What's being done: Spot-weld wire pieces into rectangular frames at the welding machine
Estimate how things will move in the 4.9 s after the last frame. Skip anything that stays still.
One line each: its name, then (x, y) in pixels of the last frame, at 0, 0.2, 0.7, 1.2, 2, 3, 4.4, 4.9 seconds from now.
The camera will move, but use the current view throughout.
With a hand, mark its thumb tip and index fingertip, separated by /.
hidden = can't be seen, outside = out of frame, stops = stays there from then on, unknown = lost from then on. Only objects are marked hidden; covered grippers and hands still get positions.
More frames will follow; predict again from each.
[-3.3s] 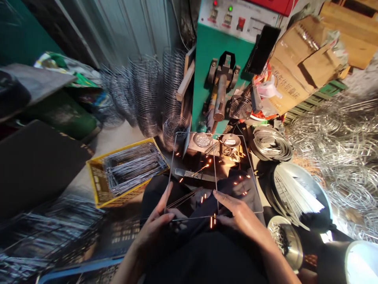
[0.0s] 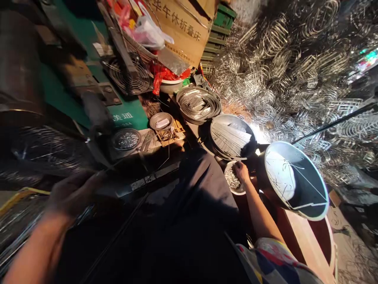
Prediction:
rectangular wire frame: (121, 162) (141, 160) (110, 165) (81, 183) (60, 173) (57, 171) outside hidden
short metal pin: hidden (216, 151) (136, 163) (104, 163) (80, 155) (80, 152) hidden hidden
left hand: (111, 168)/(111, 175) (121, 166)/(121, 170) (97, 178)/(101, 184) (68, 201)/(80, 204) (50, 198)/(66, 199) (45, 189)/(59, 194) outside unknown
right hand: (234, 163)/(234, 165) (214, 151)/(214, 152) (135, 160)/(143, 163) (104, 161)/(114, 166) (76, 155)/(95, 159) (76, 149)/(96, 153) (129, 230)/(142, 225) (135, 227)/(144, 225)

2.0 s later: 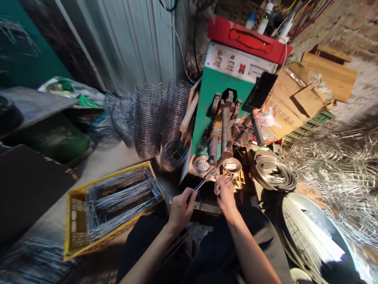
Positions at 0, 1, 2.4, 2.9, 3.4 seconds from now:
rectangular wire frame: (204, 181) (205, 178) (116, 202) hidden hidden
rectangular wire frame: hidden hidden (154, 270) (154, 270) (170, 259)
left hand: (196, 192)/(196, 198) (197, 186)/(196, 192) (104, 213)/(101, 224) unknown
right hand: (217, 175)/(217, 181) (218, 172)/(219, 177) (192, 254)/(198, 259) (195, 255)/(198, 260) (200, 249)/(199, 251)

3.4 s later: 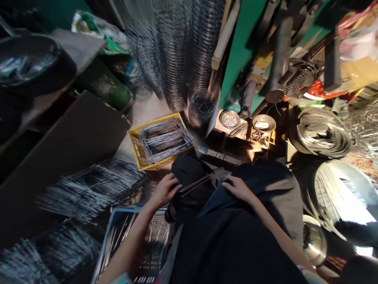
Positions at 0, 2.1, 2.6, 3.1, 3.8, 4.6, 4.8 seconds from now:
rectangular wire frame: (201, 183) hidden hidden (241, 181) (238, 177) (248, 172) (249, 173)
straight wire rod: hidden hidden (339, 205) (281, 175) (270, 185) (250, 172) (250, 173)
right hand: (224, 183)/(223, 183) (337, 217)/(335, 219) (335, 221)/(327, 210) (307, 230)/(312, 197) (270, 216)/(264, 189) (251, 214)/(246, 188) (251, 218)/(246, 191)

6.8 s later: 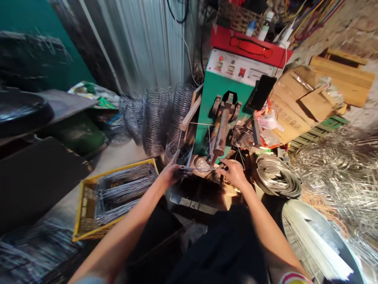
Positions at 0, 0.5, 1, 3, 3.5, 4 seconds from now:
rectangular wire frame: (209, 148) (207, 144) (209, 147) (193, 186) (191, 191) (190, 191)
straight wire rod: (210, 146) (208, 143) (209, 145) hidden (197, 204) (193, 206)
metal pliers: hidden hidden hidden hidden (298, 245) (226, 231)
left hand: (183, 168)/(183, 154) (183, 164)/(181, 151) (183, 167)/(185, 153) (174, 214)/(175, 190) (160, 203)/(166, 187) (162, 203)/(170, 187)
right hand: (217, 169)/(218, 160) (216, 166)/(218, 159) (239, 160)/(241, 160) unknown

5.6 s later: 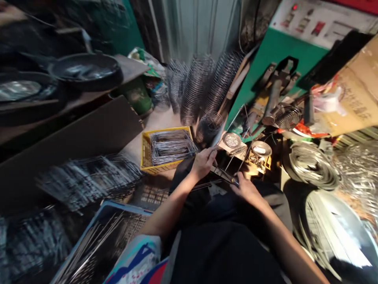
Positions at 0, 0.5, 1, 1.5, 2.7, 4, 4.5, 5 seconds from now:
rectangular wire frame: (230, 150) (236, 144) (240, 139) (242, 134) (248, 130) (247, 132) (233, 139) (244, 145)
straight wire rod: (232, 157) (236, 153) (236, 151) (236, 150) (244, 144) (249, 132) (236, 135) (249, 140)
metal pliers: (226, 176) (225, 174) (224, 171) (222, 169) (230, 164) (249, 170) (260, 176) hidden
left hand: (217, 153)/(220, 150) (223, 148)/(226, 152) (226, 151)/(228, 152) (228, 144)/(229, 148) (238, 140)/(239, 144) (219, 143)/(217, 142) (226, 160)/(217, 147) (229, 157)/(218, 146)
right hand: (231, 186)/(233, 179) (229, 187)/(227, 178) (232, 183)/(225, 175) (229, 180)/(227, 171) (235, 176)/(231, 172) (254, 182)/(255, 171) (266, 194)/(261, 179) (275, 187)/(273, 185)

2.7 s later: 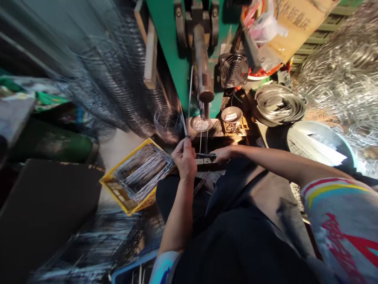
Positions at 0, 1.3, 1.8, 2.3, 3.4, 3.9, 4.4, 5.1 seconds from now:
rectangular wire frame: (195, 118) (198, 119) (188, 135) (205, 133) (196, 111) (191, 103) (189, 99) (188, 98)
straight wire rod: (201, 138) (200, 117) (189, 129) (206, 124) (197, 108) (191, 96) (189, 93) (187, 95)
metal pliers: (206, 156) (223, 158) (237, 157) hidden hidden hidden hidden hidden
left hand: (190, 140)/(195, 140) (172, 154)/(171, 152) (192, 167)/(179, 154) (193, 163)/(179, 152) (178, 142)/(171, 131) (174, 130)/(168, 121) (172, 126)/(168, 118) (171, 126)/(168, 118)
right hand: (218, 166)/(212, 163) (234, 169)/(231, 155) (251, 172)/(240, 158) (258, 150)/(256, 148) (225, 132)/(230, 130) (220, 117)/(226, 118) (220, 112)/(225, 114) (219, 110)/(225, 112)

